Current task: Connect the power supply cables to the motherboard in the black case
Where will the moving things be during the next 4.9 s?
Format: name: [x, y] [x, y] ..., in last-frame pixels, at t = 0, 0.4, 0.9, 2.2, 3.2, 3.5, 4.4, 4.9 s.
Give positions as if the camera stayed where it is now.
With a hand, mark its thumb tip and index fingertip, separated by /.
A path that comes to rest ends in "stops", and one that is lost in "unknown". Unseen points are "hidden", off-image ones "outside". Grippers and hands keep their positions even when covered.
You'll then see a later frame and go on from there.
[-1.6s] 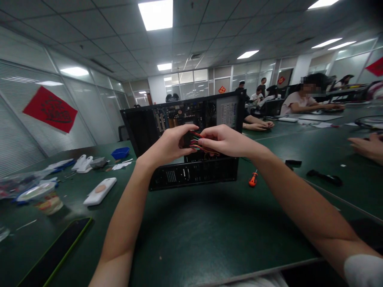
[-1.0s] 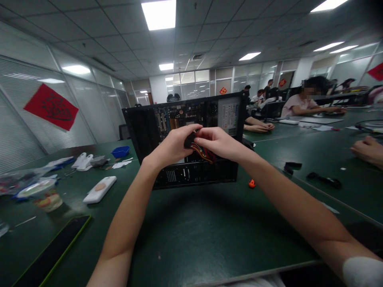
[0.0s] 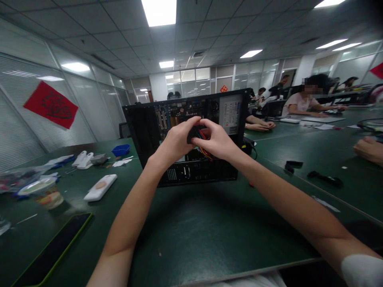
multicolored power cable bundle with connector: [202, 141] [204, 138] [198, 146] [195, 152] [190, 150] [190, 150] [191, 150] [193, 150]
left hand: [192, 141]/[202, 119] [195, 134]/[198, 125] [191, 137]/[194, 134] [187, 148]/[188, 146] stops
right hand: [192, 141]/[190, 127] [195, 132]/[196, 118] [201, 137]/[193, 131] [203, 150]/[201, 148] [194, 146]/[192, 145] stops

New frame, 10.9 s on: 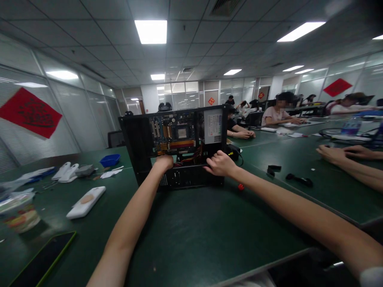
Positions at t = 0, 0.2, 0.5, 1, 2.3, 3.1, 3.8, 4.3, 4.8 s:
multicolored power cable bundle with connector: [187, 159] [187, 159] [185, 164] [179, 161] [187, 147] [188, 153] [188, 154] [191, 148] [187, 153]
right hand: [203, 167]/[211, 165] [204, 167]/[211, 166] [206, 168]/[214, 167] [206, 167]/[210, 165] [186, 152]/[189, 157] [181, 153]/[185, 159] [180, 158]/[182, 159] [181, 143]/[184, 147] [189, 147]/[183, 140]

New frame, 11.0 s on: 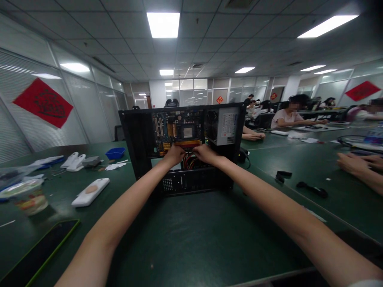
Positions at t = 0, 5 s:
black computer case: [184, 149] [152, 163]
right hand: [195, 153]/[192, 154] [114, 209]/[103, 196]

